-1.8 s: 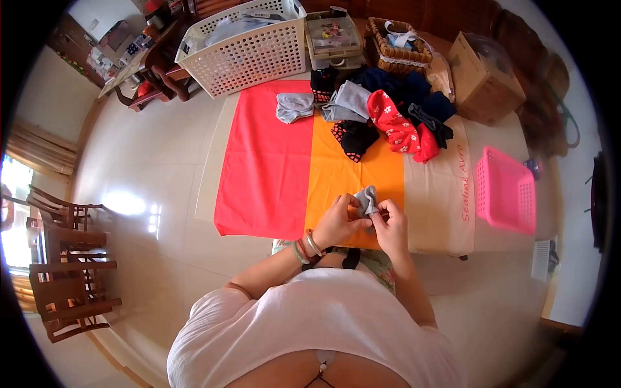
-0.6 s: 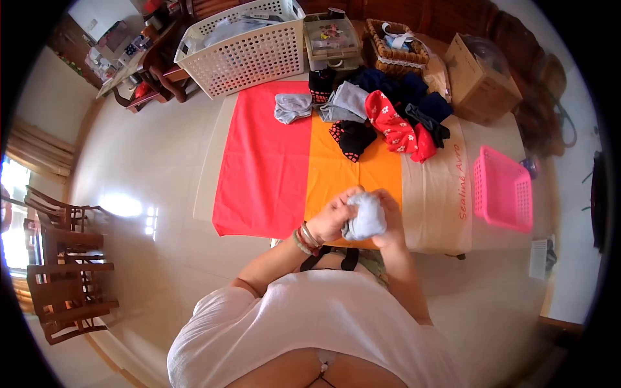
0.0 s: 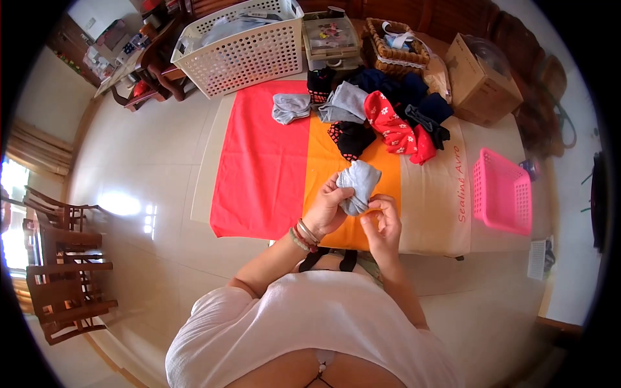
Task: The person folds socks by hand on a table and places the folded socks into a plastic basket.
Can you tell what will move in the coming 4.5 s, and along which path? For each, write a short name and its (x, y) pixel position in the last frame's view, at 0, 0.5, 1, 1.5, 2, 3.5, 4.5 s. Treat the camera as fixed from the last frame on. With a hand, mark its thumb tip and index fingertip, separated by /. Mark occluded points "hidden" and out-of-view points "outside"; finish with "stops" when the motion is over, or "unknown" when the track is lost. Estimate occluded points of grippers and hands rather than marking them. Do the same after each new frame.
light grey socks: (358, 186) (356, 173) (359, 165) (372, 194) (383, 196) (490, 184) (490, 184)
light grey socks: (290, 108) (290, 108) (290, 108) (290, 108) (290, 108) (297, 105) (341, 211)
left hand: (351, 189)/(356, 171) (352, 189)/(351, 163) (359, 176)/(353, 159) (365, 193)/(367, 194) (363, 196)/(364, 196) (286, 110)/(284, 100) (317, 198)/(314, 175)
right hand: (362, 216)/(372, 209) (367, 200)/(374, 201) (352, 206)/(357, 205) (368, 201)/(371, 190) (373, 206)/(385, 193) (412, 207)/(414, 199) (354, 218)/(356, 197)

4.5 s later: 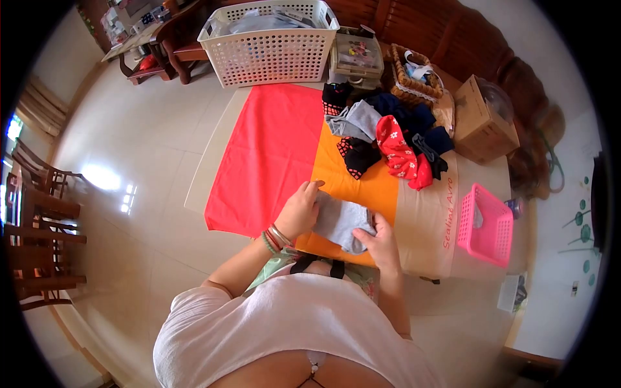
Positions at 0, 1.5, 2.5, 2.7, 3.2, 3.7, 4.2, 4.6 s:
light grey socks: (342, 222) (338, 198) (336, 206) (336, 205) (337, 204) (337, 203) (338, 199) (339, 198)
left hand: (320, 206)/(321, 184) (290, 165)/(292, 157) (323, 229)/(322, 222) (325, 223)/(323, 216) (325, 222)/(321, 218) (324, 232)/(330, 223) (326, 214)/(324, 208) (328, 208)/(324, 202)
right hand: (355, 230)/(358, 211) (330, 214)/(342, 189) (339, 230)/(342, 225) (340, 221)/(343, 219) (339, 221)/(343, 219) (338, 225)/(342, 218) (342, 217)/(348, 211) (343, 209)/(349, 206)

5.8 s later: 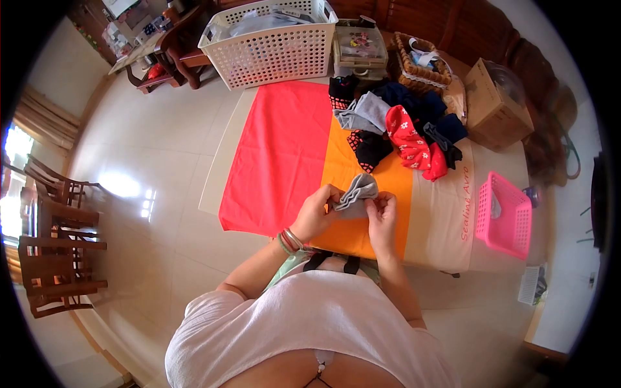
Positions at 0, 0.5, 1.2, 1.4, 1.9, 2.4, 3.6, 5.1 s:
light grey socks: (356, 196) (359, 199) (358, 195) (360, 195) (356, 199) (355, 201) (354, 213) (372, 196)
left hand: (339, 210)/(335, 199) (351, 216)/(341, 210) (348, 209)/(349, 193) (348, 208)/(347, 197) (348, 202)/(346, 199) (349, 200)/(350, 203) (347, 181)/(345, 181) (374, 228)/(362, 220)
right hand: (366, 201)/(374, 196) (365, 196)/(359, 190) (356, 207)/(357, 188) (356, 203)/(357, 191) (359, 202)/(355, 192) (354, 202)/(353, 194) (356, 213)/(349, 204) (382, 187)/(371, 180)

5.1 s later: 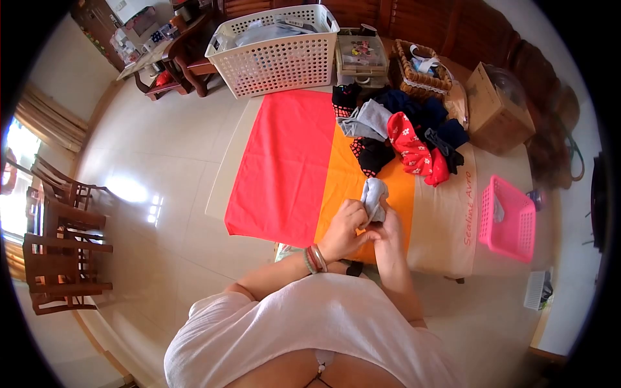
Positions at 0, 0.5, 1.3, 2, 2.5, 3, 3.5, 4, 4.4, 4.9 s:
light grey socks: (374, 201) (365, 201) (366, 197) (355, 194) (366, 210) (366, 217) (364, 215) (361, 216) (482, 207) (496, 229)
left hand: (376, 232)/(363, 224) (356, 220)/(352, 214) (350, 190)/(345, 187) (350, 196)/(351, 186) (361, 209)/(359, 194) (365, 224)/(360, 203) (364, 222)/(357, 202) (362, 227)/(356, 203) (359, 227)/(359, 218) (358, 228)/(359, 224)
right hand: (384, 192)/(373, 186) (378, 204)/(380, 186) (368, 200)/(381, 198) (367, 206)/(378, 193) (375, 215)/(380, 214) (374, 211)/(367, 204) (364, 212)/(365, 202) (361, 212)/(363, 203) (492, 210)/(494, 206) (495, 222)/(504, 219)

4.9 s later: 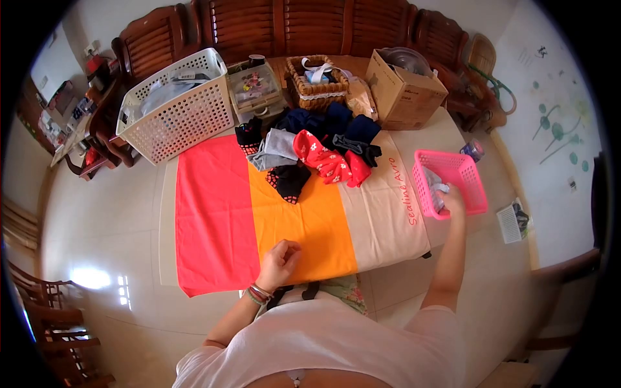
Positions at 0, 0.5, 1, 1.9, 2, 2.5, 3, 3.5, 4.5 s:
black socks with red dots: (288, 181) (288, 181) (288, 181) (289, 224) (290, 224) (297, 223) (289, 236) (300, 238) (306, 233)
left hand: (297, 254)/(296, 249) (297, 254)/(296, 250) (297, 254)/(297, 250) (281, 240)/(271, 223) (276, 235)/(270, 226) (267, 216)/(261, 211) (260, 229)/(248, 220) (285, 247)/(286, 233) (297, 257)/(286, 231)
right hand: (436, 191)/(444, 184) (435, 195)/(441, 199) (323, 203)/(324, 187) (303, 240)/(298, 218) (308, 236)/(303, 217) (318, 220)/(324, 214) (308, 238)/(319, 215) (308, 237)/(315, 218) (330, 209)/(333, 189)

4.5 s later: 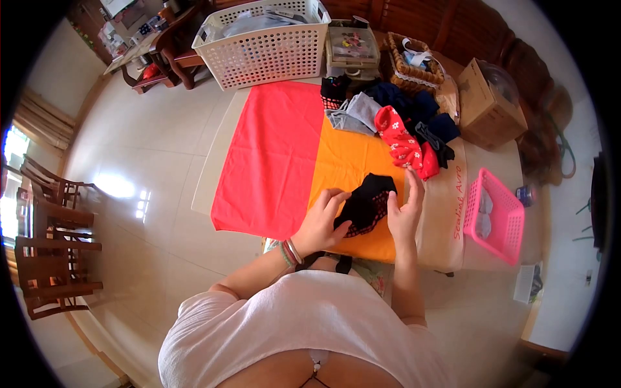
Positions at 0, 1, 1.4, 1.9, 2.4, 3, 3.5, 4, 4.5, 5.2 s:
black socks with red dots: (365, 206) (366, 204) (371, 201) (371, 201) (370, 205) (365, 215) (357, 203) (353, 196) (361, 201) (346, 215)
left hand: (348, 226)/(349, 196) (338, 217)/(338, 200) (347, 219)/(355, 199) (356, 207)/(353, 185) (357, 210)/(353, 192) (357, 200)/(354, 191) (357, 202)/(359, 189) (356, 198)/(353, 184) (344, 188)/(358, 186) (338, 186)/(354, 195)
right hand: (397, 190)/(409, 173) (341, 240)/(350, 222) (364, 224)/(366, 217) (368, 210)/(397, 190) (375, 207)/(387, 191) (369, 223)/(380, 225) (364, 223)/(371, 221) (367, 205)/(370, 203) (386, 191)/(380, 189) (358, 203)/(349, 202)

